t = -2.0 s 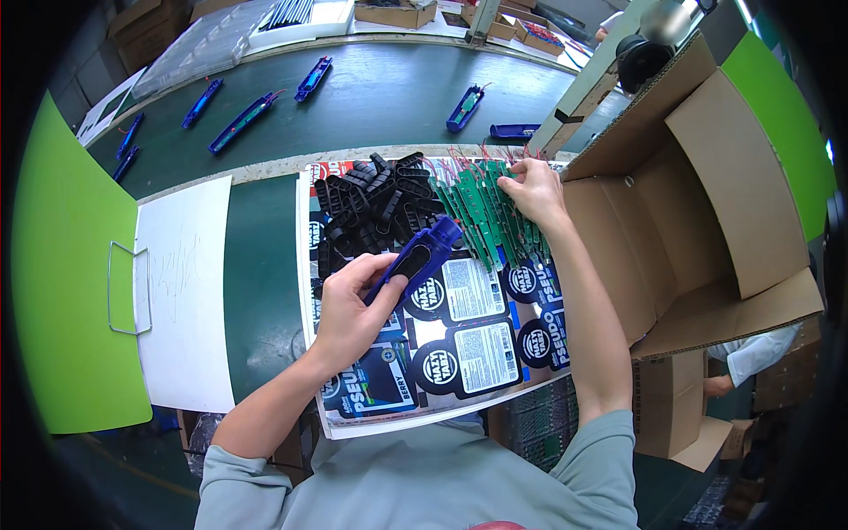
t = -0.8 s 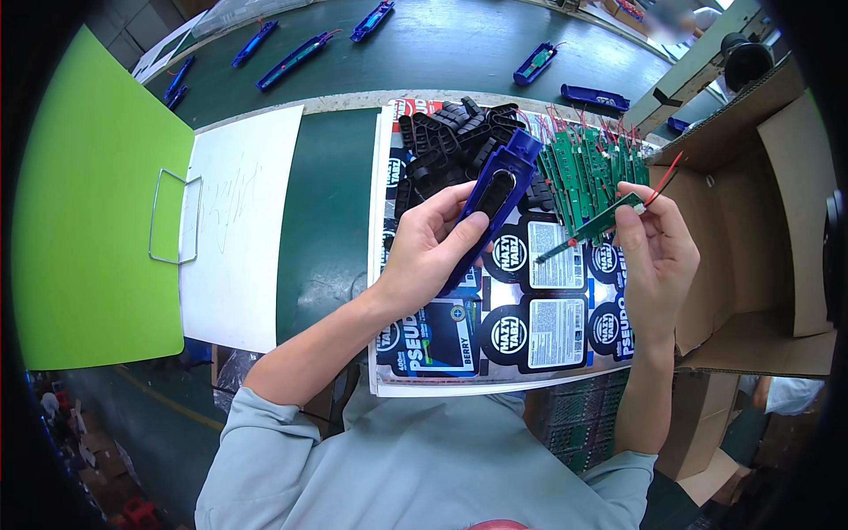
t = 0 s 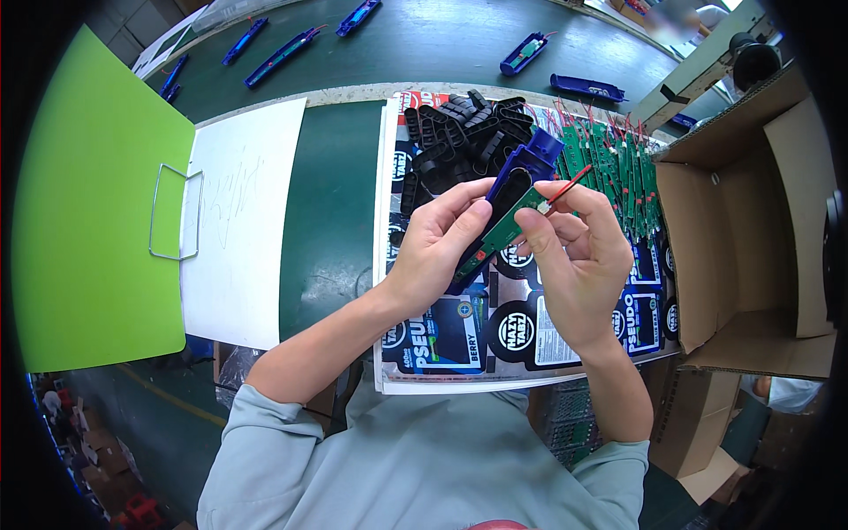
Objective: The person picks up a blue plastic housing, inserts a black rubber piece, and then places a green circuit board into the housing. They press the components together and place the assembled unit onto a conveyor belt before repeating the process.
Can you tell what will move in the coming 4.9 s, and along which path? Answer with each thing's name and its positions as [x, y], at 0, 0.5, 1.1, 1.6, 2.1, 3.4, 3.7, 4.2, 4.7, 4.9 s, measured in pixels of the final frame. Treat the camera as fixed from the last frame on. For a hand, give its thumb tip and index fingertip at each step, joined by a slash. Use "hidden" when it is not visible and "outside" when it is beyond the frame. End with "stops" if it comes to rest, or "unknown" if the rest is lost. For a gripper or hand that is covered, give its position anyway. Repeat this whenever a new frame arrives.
blue plastic housing: [504, 205] [503, 216] [505, 204] [375, 135] [379, 142] [583, 77] [565, 65] stops
blue plastic housing: [587, 87] [587, 87] [587, 87] [587, 87] [587, 87] [587, 87] [587, 87] [587, 31] [560, 164] [545, 178]
green circuit board: [504, 232] [495, 230] [502, 202] [378, 137] [379, 139] [587, 70] [566, 65] stops
black rubber piece: hidden hidden hidden [429, 220] [455, 238] hidden [518, 247] [534, 231] [550, 213] [553, 197]
left hand: [485, 202]/[505, 184] [488, 209]/[509, 194] [491, 220]/[500, 182] [376, 129]/[380, 109] [386, 142]/[384, 120] [591, 74]/[585, 65] [557, 56]/[550, 48] [484, 50]/[476, 42] [489, 193]/[494, 169] [492, 207]/[500, 183]
right hand: [521, 218]/[537, 184] [516, 203]/[536, 173] [510, 195]/[558, 146] [447, 231]/[449, 218] [462, 245]/[456, 220] [506, 269]/[515, 246] [516, 252]/[520, 232] [531, 239]/[538, 220] [563, 219]/[571, 202] [566, 205]/[577, 190]

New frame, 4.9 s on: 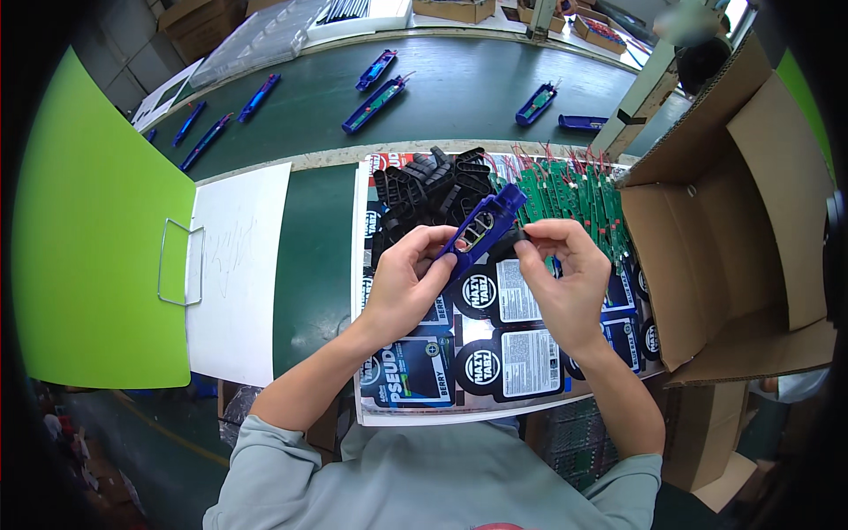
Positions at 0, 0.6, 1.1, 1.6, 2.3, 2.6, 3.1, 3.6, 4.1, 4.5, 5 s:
blue plastic housing: [477, 232] [471, 247] [471, 245] [471, 245] [461, 242] [458, 244] [461, 246] [462, 257] [467, 262] [473, 254] [458, 233]
green circuit board: hidden hidden hidden [562, 213] [514, 261] [461, 269] [457, 268] [451, 275] [456, 274] [471, 254] [459, 232]
black rubber piece: [506, 242] [476, 248] [470, 248] [466, 248] [471, 231] [471, 231] [474, 231] [474, 236] hidden hidden hidden
left hand: [454, 256]/[461, 234] [464, 265]/[465, 252] [456, 263]/[460, 250] [455, 264]/[461, 245] [458, 250]/[468, 230] [442, 240]/[464, 224] [446, 245]/[466, 229] [449, 248]/[469, 234] [452, 249]/[472, 238] [469, 270]/[479, 241] [450, 253]/[457, 221]
right hand: [519, 249]/[528, 233] [490, 243]/[510, 218] [564, 205]/[570, 196] [554, 178]/[563, 170] [552, 247]/[562, 210] [497, 256]/[506, 225] [491, 253]/[497, 225] [486, 255]/[489, 232] [478, 255]/[489, 230] [484, 246]/[521, 207] [482, 236]/[522, 185]

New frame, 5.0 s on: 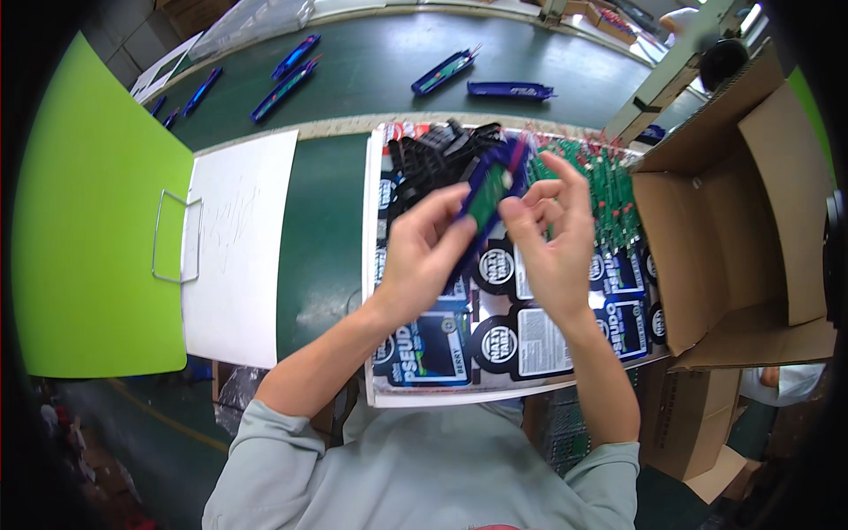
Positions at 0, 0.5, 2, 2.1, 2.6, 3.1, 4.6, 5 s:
blue plastic housing: [485, 201] [390, 151] [583, 90] [575, 88] [508, 81] stops
blue plastic housing: [510, 90] [510, 90] [510, 90] [510, 90] [475, 84] [543, 151] [496, 212] [490, 211]
green circuit board: [485, 200] [392, 151] [586, 85] [579, 86] [509, 81] stops
black rubber piece: hidden [396, 249] [505, 268] [504, 274] [520, 264] [532, 241] [471, 218] [468, 218]
left hand: [469, 223]/[476, 193] [374, 159]/[371, 137] [559, 93]/[554, 85] [549, 89]/[542, 79] [445, 97]/[441, 88] [473, 180]/[483, 157] [466, 232]/[471, 212] [461, 235]/[467, 216]
right hand: [504, 207]/[543, 159] [404, 264]/[404, 248] [507, 293]/[510, 269] [510, 288]/[511, 270] [520, 272]/[527, 257] [543, 241]/[549, 228] [587, 194]/[592, 186] [570, 182]/[572, 168]

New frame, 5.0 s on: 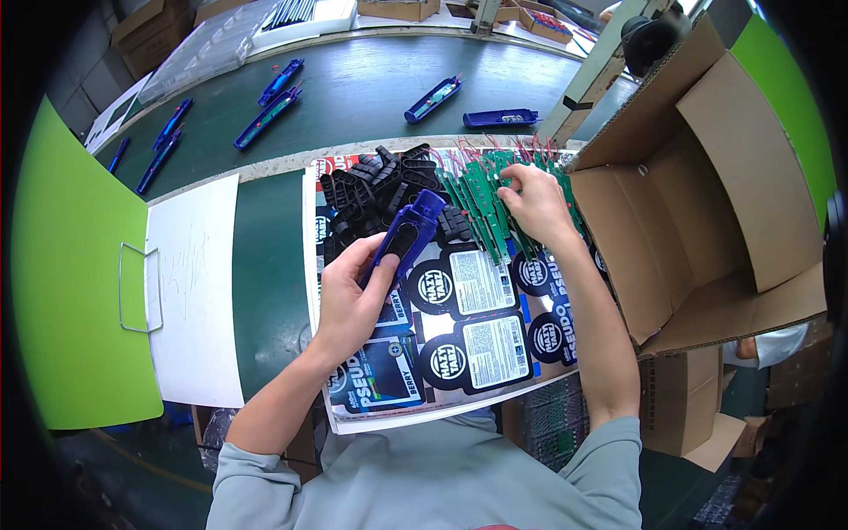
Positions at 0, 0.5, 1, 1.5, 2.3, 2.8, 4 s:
blue plastic housing: [403, 240] [407, 237] [411, 242] [416, 250] [420, 253] [305, 206] [369, 171]
green circuit board: [511, 212] [477, 239] [415, 269] [411, 268] [417, 251] [308, 207] [370, 168]
black rubber piece: hidden hidden hidden hidden hidden [394, 249] [441, 276]
left hand: [395, 260]/[400, 240] [401, 250]/[406, 227] [389, 244]/[406, 221] [395, 249]/[410, 221] [410, 271]/[413, 231] [306, 207]/[301, 179] [383, 164]/[384, 142]
right hand: [505, 190]/[506, 176] [498, 215]/[506, 170] [433, 252]/[437, 220] [428, 246]/[426, 223] [422, 246]/[457, 194] [407, 260]/[407, 246] [445, 284]/[443, 269]

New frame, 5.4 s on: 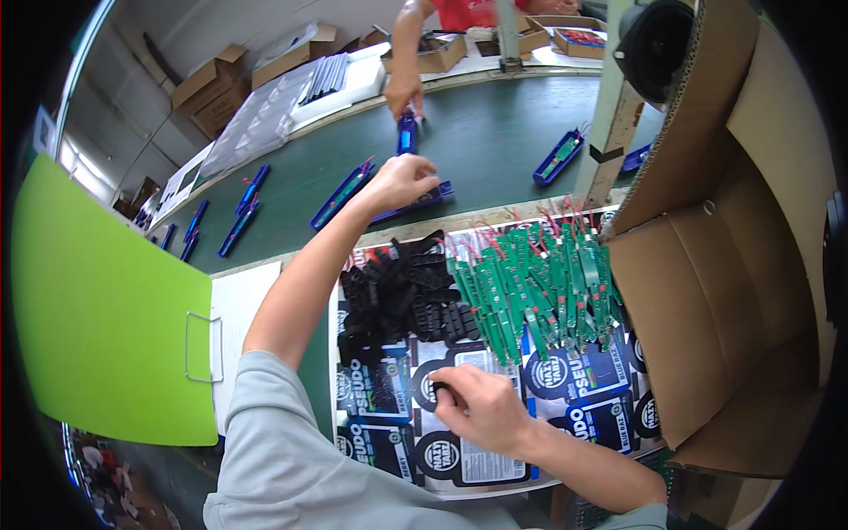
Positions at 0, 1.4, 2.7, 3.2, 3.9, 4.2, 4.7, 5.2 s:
blue plastic housing: [413, 201] [410, 343] [410, 340] [413, 340] [401, 345] [401, 347] [403, 350] [405, 354]
green circuit board: hidden hidden [536, 280] [492, 329] [397, 371] [403, 368] [396, 371] [419, 343]
black rubber piece: [439, 387] [417, 344] [414, 338] [419, 339] [413, 329] [413, 329] [412, 330] hidden
left hand: [435, 182]/[430, 173] [414, 362]/[420, 338] [405, 354]/[412, 337] [412, 356]/[420, 330] [390, 347]/[415, 327] [390, 345]/[413, 324] [388, 347]/[410, 324] [406, 366]/[417, 335]
right hand: [442, 395]/[438, 381] [432, 340]/[439, 333] [521, 274]/[532, 259] [504, 303]/[512, 257] [404, 362]/[407, 344] [411, 360]/[415, 337] [403, 362]/[404, 343] [420, 348]/[424, 320]

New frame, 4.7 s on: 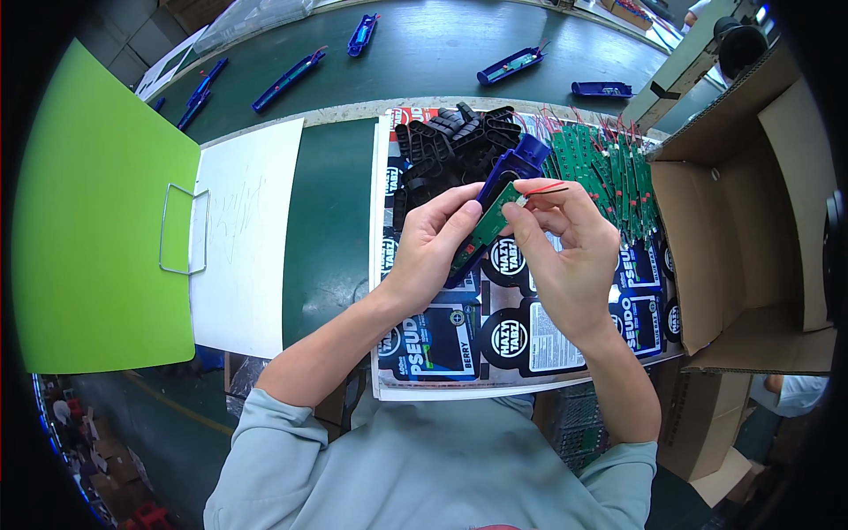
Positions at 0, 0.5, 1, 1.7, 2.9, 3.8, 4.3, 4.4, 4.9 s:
blue plastic housing: [496, 205] [504, 207] [482, 187] [438, 122] [607, 86] [587, 74] stops
blue plastic housing: [602, 89] [602, 89] [602, 89] [602, 89] [602, 89] [609, 43] [528, 174] [523, 176] [524, 200]
green circuit board: [486, 229] [504, 205] [482, 186] [438, 123] hidden [589, 75] stops
black rubber piece: hidden hidden hidden [504, 184] [534, 229] [525, 224] [533, 217] [532, 220] [512, 206]
left hand: [474, 203]/[491, 185] [492, 227]/[499, 198] [470, 203]/[476, 174] [439, 123]/[445, 99] [611, 82]/[606, 74] [527, 52]/[517, 51] [482, 192]/[483, 182] [485, 197]/[484, 188] [499, 230]/[501, 206]
right hand: [511, 212]/[518, 189] [516, 205]/[543, 168] [515, 198]/[556, 149] [500, 191]/[512, 191] [518, 272]/[521, 264] [529, 237]/[541, 223] [550, 209]/[557, 198] [552, 208]/[558, 197] [526, 202]/[537, 195]

